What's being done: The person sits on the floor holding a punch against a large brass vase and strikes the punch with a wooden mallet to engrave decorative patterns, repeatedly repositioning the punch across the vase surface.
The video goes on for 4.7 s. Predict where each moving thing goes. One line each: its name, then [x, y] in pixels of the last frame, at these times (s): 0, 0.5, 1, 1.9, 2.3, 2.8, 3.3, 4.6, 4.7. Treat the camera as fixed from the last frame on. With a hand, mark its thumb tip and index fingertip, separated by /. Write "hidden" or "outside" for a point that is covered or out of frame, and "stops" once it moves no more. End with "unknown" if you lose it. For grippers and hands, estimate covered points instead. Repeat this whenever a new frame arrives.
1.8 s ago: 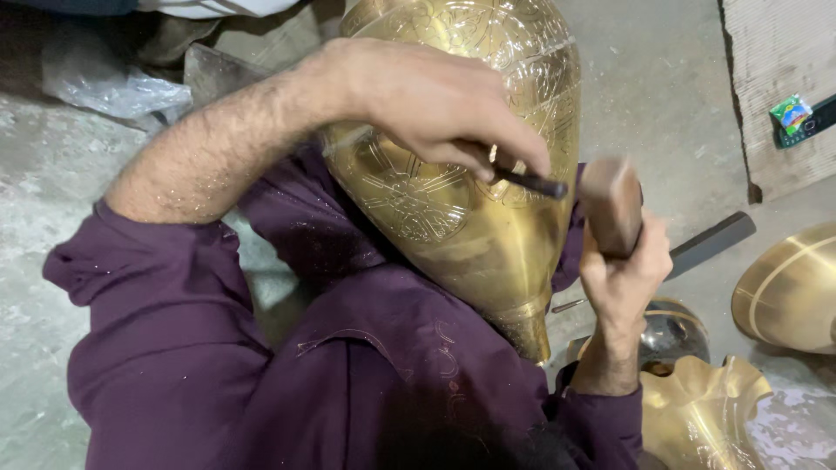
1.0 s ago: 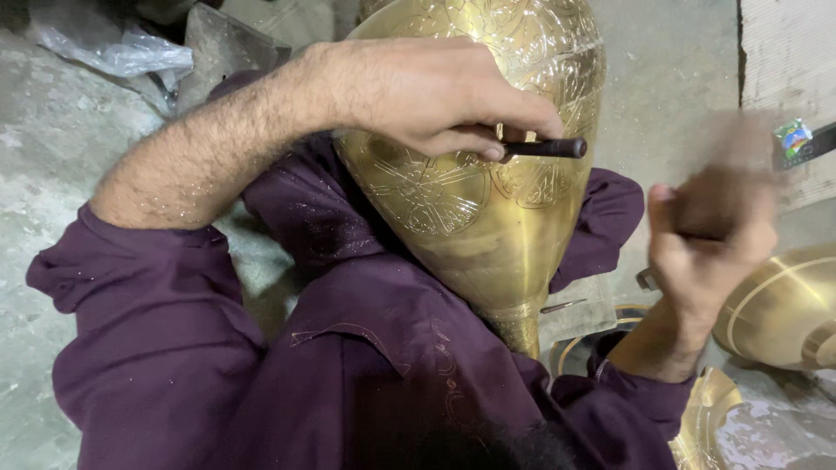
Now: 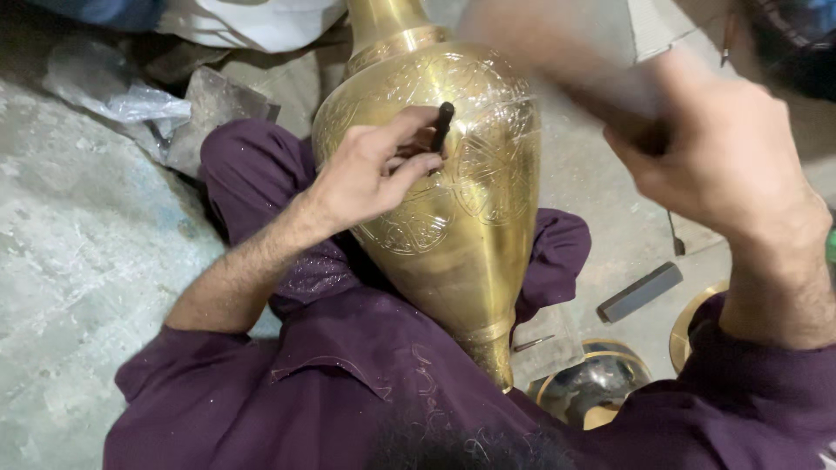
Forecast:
dark metal punch: [441, 128] [419, 138] [490, 160] [492, 194] [485, 159] [471, 145] [459, 139] [375, 154] [375, 142]
wooden mallet bar: [575, 68] [531, 93] [655, 166] [565, 222] [555, 223] [655, 183] [650, 133] [445, 100] [485, 99]
left hand: [437, 159]/[445, 114] [423, 160]/[425, 127] [466, 183]/[506, 148] [457, 200]/[503, 189] [459, 177]/[506, 147] [449, 167]/[481, 133] [437, 166]/[459, 124] [398, 168]/[381, 142] [400, 164]/[387, 137]
right hand: [610, 117]/[655, 79] [622, 120]/[619, 95] [588, 202]/[618, 199] [567, 238]/[582, 238] [544, 245]/[567, 235] [589, 202]/[608, 191] [594, 174]/[615, 154] [609, 130]/[581, 106] [635, 138]/[602, 110]

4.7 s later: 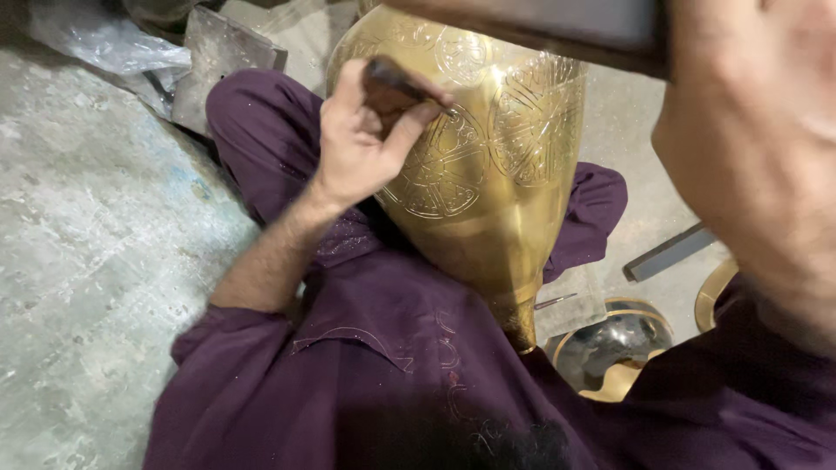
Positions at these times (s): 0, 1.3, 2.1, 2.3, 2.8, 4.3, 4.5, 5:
dark metal punch: [404, 84] [517, 89] [507, 87] [501, 59] [544, 131] [455, 70] [456, 66] [508, 87]
wooden mallet bar: [542, 23] [578, 167] [757, 83] [640, 91] [709, 193] [682, 8] outside [616, 65]
left hand: [433, 110]/[418, 77] [499, 117]/[541, 77] [478, 114]/[523, 69] [476, 102]/[520, 38] [502, 146]/[550, 127] [459, 105]/[453, 52] [459, 104]/[454, 61] [483, 111]/[526, 55]
right hand: [738, 70]/[700, 32] [584, 198]/[612, 184] [667, 144]/[708, 113] [656, 147]/[696, 124] [600, 198]/[629, 190] [644, 46]/[663, 44] [608, 32]/outside [651, 95]/[699, 57]

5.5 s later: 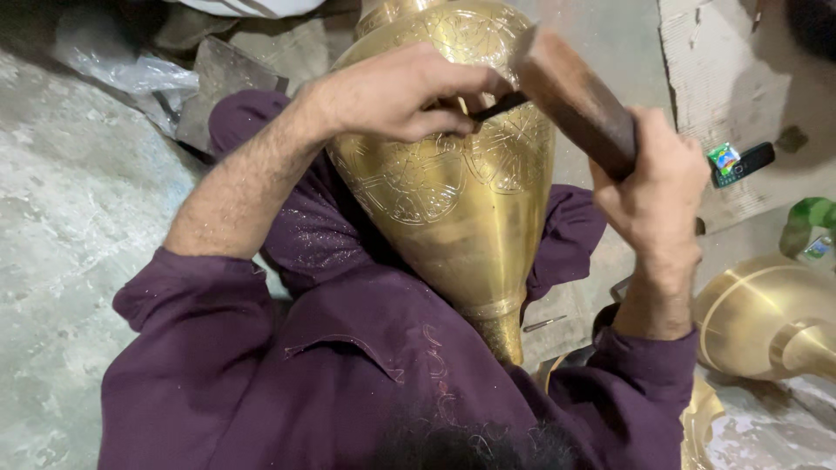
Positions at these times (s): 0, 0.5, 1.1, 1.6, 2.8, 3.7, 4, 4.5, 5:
dark metal punch: [502, 106] [369, 91] [485, 93] [511, 127] [478, 123] [483, 113] [487, 117] [491, 138] [490, 148]
wooden mallet bar: [577, 102] [583, 254] [591, 203] [657, 218] [665, 159] [676, 141] [582, 124] [600, 161] [697, 199]
left hand: [470, 120]/[511, 87] [378, 118]/[375, 72] [480, 123]/[512, 69] [488, 152]/[529, 109] [444, 146]/[466, 115] [452, 139]/[481, 94] [452, 137]/[487, 98] [460, 158]/[506, 126] [459, 165]/[505, 137]
right hand: [600, 143]/[629, 118] [535, 252]/[554, 245] [564, 233]/[588, 229] [604, 213]/[642, 205] [646, 169]/[653, 169] [620, 163]/[651, 151] [604, 156]/[620, 141] [586, 172]/[613, 171] [594, 190]/[613, 195]

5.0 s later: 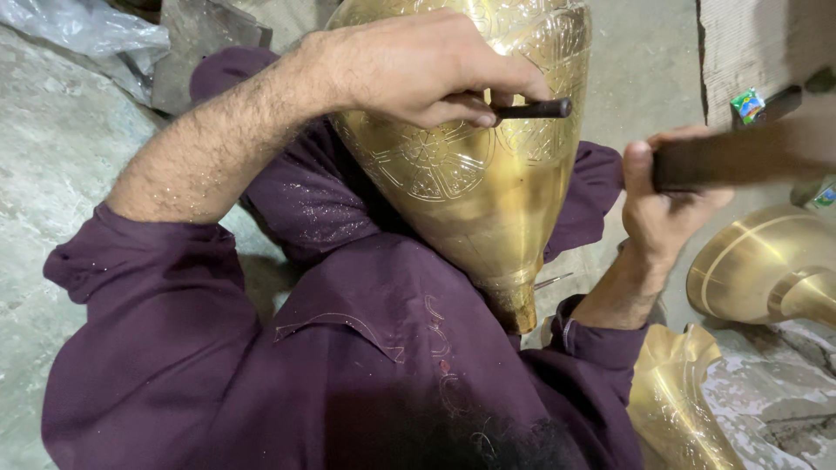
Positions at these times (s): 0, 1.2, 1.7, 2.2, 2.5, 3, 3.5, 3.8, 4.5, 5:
dark metal punch: [529, 111] [470, 54] [536, 91] [517, 85] [508, 84] [511, 88] [521, 103] [525, 101] [537, 115] [546, 144]
wooden mallet bar: [745, 157] [645, 199] [609, 186] [585, 157] [613, 118] [631, 92] [605, 97] [692, 137] [677, 142] [651, 176]
large engraved brass vase: [465, 136] [468, 132] [470, 143] [476, 154] stops
left hand: [492, 130]/[548, 98] [456, 95]/[474, 34] [507, 118]/[539, 68] [495, 116]/[518, 57] [496, 118]/[505, 62] [495, 120]/[508, 70] [499, 129]/[528, 86] [494, 123]/[536, 78] [502, 139]/[549, 102] [506, 158]/[562, 131]
right hand: [629, 149]/[649, 153] [576, 189]/[589, 185] [570, 205]/[585, 205] [579, 195]/[598, 185] [642, 159]/[661, 145] [653, 114]/[657, 117] [653, 137]/[661, 138] [653, 148]/[662, 150] [639, 150]/[652, 152] [605, 185]/[630, 184]

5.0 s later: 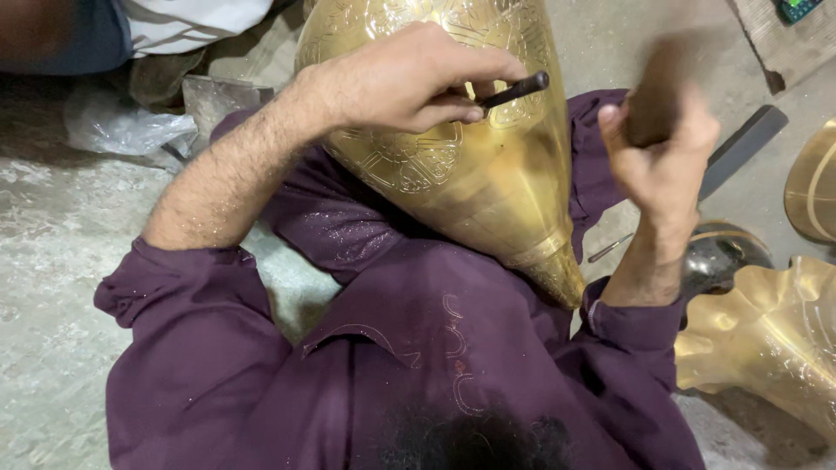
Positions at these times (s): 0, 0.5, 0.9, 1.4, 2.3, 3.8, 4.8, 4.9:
dark metal punch: [511, 94] [516, 121] [513, 135] [496, 169] [487, 175] [504, 62] [498, 38] [499, 37]
wooden mallet bar: [660, 91] [646, 139] [697, 166] [612, 216] [622, 244] [750, 30] outside [617, 20]
left hand: [477, 121]/[521, 75] [477, 138]/[529, 112] [474, 150]/[529, 134] [457, 171]/[513, 170] [447, 176]/[498, 179] [472, 94]/[515, 47] [470, 69]/[509, 18] [470, 67]/[509, 16]
right hand: [611, 119]/[638, 108] [597, 156]/[620, 149] [597, 154]/[615, 152] [573, 170]/[597, 171] [567, 171]/[585, 174] [639, 87]/[676, 84] [666, 35]/[700, 4] [670, 41]/[698, 10]

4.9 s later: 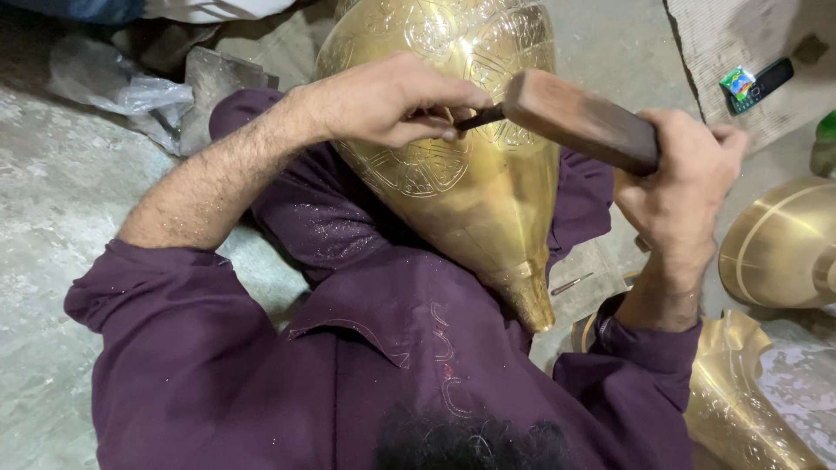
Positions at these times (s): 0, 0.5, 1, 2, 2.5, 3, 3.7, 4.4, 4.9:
dark metal punch: [481, 119] [482, 139] [460, 62] [529, 171] [521, 192] [525, 183] [528, 163] [513, 131] [494, 117]
wooden mallet bar: [583, 121] [664, 149] [615, 243] [550, 228] [568, 228] [623, 240] [588, 209] [597, 178] [633, 172]
large engraved brass vase: [447, 138] [447, 138] [459, 129] [454, 155] stops
left hand: [452, 138]/[491, 104] [450, 156]/[492, 132] [443, 96]/[478, 43] [490, 175]/[534, 170] [486, 182]/[528, 196] [484, 177]/[533, 185] [488, 168]/[538, 157] [484, 147]/[519, 116] [470, 144]/[492, 108]
right hand: [623, 148]/[647, 130] [617, 179]/[638, 149] [551, 204]/[568, 194] [505, 289]/[549, 255] [501, 285]/[570, 283] [509, 279]/[584, 281] [521, 273]/[588, 260] [575, 246]/[636, 212] [585, 229]/[644, 180]

